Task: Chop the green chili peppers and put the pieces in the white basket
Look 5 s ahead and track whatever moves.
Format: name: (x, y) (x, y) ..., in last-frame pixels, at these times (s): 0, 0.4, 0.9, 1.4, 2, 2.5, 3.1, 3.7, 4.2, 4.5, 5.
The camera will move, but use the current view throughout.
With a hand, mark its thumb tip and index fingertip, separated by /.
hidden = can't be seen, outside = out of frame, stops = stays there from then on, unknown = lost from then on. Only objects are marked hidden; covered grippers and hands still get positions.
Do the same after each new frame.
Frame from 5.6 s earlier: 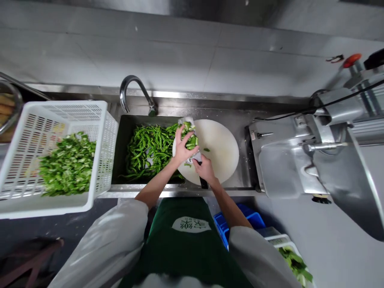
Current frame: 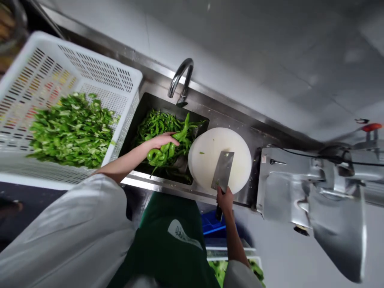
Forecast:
steel cleaver: (223, 172) (240, 176) (244, 178) (244, 176) (243, 176) (243, 176) (245, 176) stops
bunch of whole green chili peppers: (170, 146) (221, 146) (235, 161) (234, 157) (240, 161) (240, 161) (233, 173) (226, 172) (229, 173) stops
left hand: (179, 145)/(178, 139) (208, 154)/(214, 134) (225, 166)/(226, 152) (223, 153)/(223, 143) (230, 135)/(222, 131) (233, 114)/(224, 122) (219, 168)/(220, 177) (225, 177)/(226, 169) (222, 179)/(227, 184) (221, 159)/(218, 156) (223, 151)/(224, 147)
right hand: (218, 187)/(219, 190) (237, 192)/(237, 194) (244, 195)/(243, 196) (244, 194)/(242, 194) (243, 193)/(241, 194) (243, 193)/(241, 193) (244, 193)/(242, 193) (246, 192)/(243, 191) stops

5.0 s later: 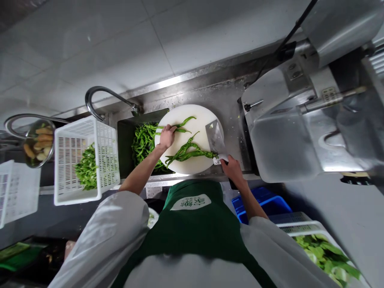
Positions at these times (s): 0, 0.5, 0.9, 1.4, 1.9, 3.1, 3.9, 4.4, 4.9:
steel cleaver: (216, 142) (215, 142) (216, 141) (215, 130) (214, 129) (181, 113) (190, 113) (191, 116) (205, 107)
left hand: (175, 133)/(178, 128) (176, 118)/(175, 118) (163, 131)/(162, 137) (188, 138)/(189, 136) (187, 129)/(188, 126) (190, 140)/(189, 135) (191, 143)/(191, 147) (196, 139)/(197, 142) (199, 147)/(199, 144)
right hand: (222, 160)/(223, 161) (221, 160)/(223, 161) (222, 160)/(223, 161) (225, 147)/(227, 147) (226, 146)/(228, 145) (195, 127)/(197, 126) (201, 127)/(204, 127) (201, 135)/(204, 135) (211, 131)/(214, 131)

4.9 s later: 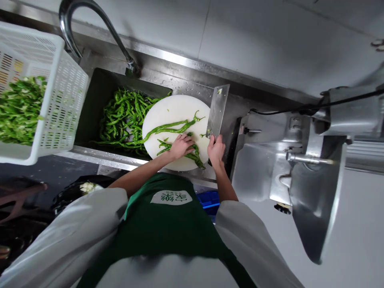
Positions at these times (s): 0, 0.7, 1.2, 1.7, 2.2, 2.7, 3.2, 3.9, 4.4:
steel cleaver: (218, 112) (204, 117) (203, 111) (215, 110) (214, 135) (209, 135) (217, 134) (244, 163) (239, 161)
bunch of whole green chili peppers: (179, 142) (179, 139) (179, 138) (178, 138) (178, 138) (176, 136) (174, 135) stops
green chili stem trimmings: hidden hidden hidden (199, 127) (199, 127) (199, 127) (199, 127) (207, 139) (204, 136)
left hand: (193, 146)/(193, 144) (192, 138)/(193, 136) (188, 134)/(190, 131) (191, 156)/(192, 151) (187, 154)/(189, 151) (188, 156)/(188, 153) (183, 150)/(182, 147) (213, 146)/(211, 136) (205, 140)/(209, 139)
right hand: (213, 137)/(214, 138) (201, 140)/(202, 138) (202, 131)/(202, 130) (210, 136)/(210, 135) (209, 161)/(209, 160) (207, 157)/(208, 157) (213, 156)/(213, 157) (232, 180)/(229, 181) (229, 180)/(226, 180)

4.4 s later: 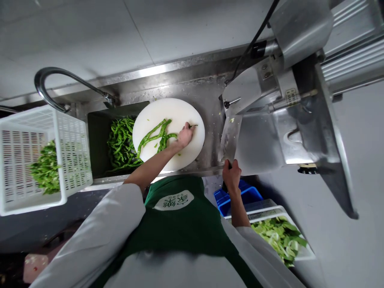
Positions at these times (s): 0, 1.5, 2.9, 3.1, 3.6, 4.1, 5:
steel cleaver: (230, 138) hidden (189, 128) (186, 129) (178, 130) (184, 128) (185, 131)
bunch of whole green chili peppers: (160, 137) (160, 137) (160, 137) (163, 145) (168, 143) (164, 137) (164, 137)

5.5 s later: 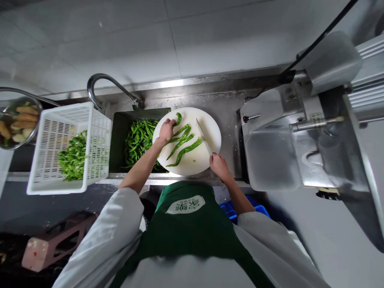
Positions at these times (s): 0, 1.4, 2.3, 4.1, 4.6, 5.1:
steel cleaver: (203, 138) (210, 144) (214, 145) (200, 151) (197, 152) hidden
left hand: (174, 128)/(176, 123) (195, 146)/(195, 139) (182, 159)/(183, 155) (196, 147)/(195, 135) (190, 147)/(188, 134) (189, 146)/(189, 134)
right hand: (211, 157)/(211, 159) (218, 159)/(220, 163) (216, 159)/(217, 165) (201, 165)/(201, 171) (196, 167)/(196, 172) unknown

